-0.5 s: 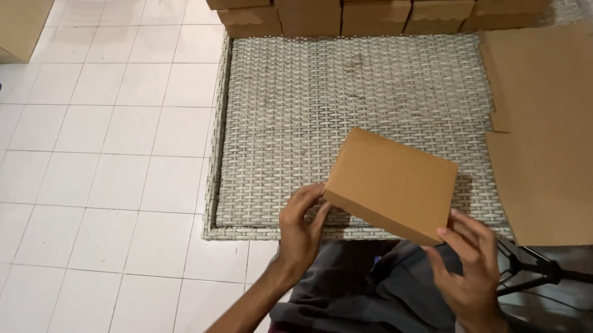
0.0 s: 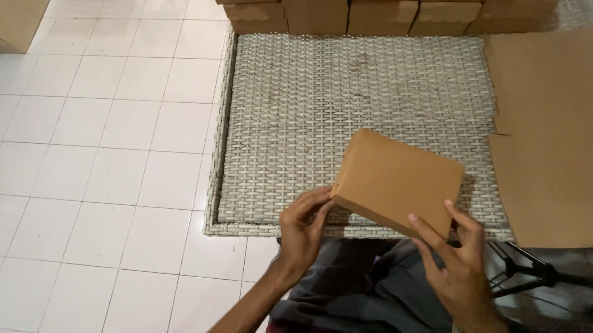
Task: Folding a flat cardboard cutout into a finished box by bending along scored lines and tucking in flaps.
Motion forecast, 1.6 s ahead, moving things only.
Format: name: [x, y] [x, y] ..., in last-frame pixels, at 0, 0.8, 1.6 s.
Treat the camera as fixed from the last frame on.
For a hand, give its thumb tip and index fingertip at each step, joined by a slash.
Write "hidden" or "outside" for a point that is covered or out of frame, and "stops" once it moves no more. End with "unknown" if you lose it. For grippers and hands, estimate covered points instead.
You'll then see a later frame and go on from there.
small brown cardboard box: [398, 184] [400, 186] [399, 171]
left hand: [334, 204]/[335, 194] [381, 230]/[377, 158] [353, 203]/[361, 150]
right hand: [419, 243]/[416, 217] [420, 241]/[432, 210] [400, 219]/[428, 159]

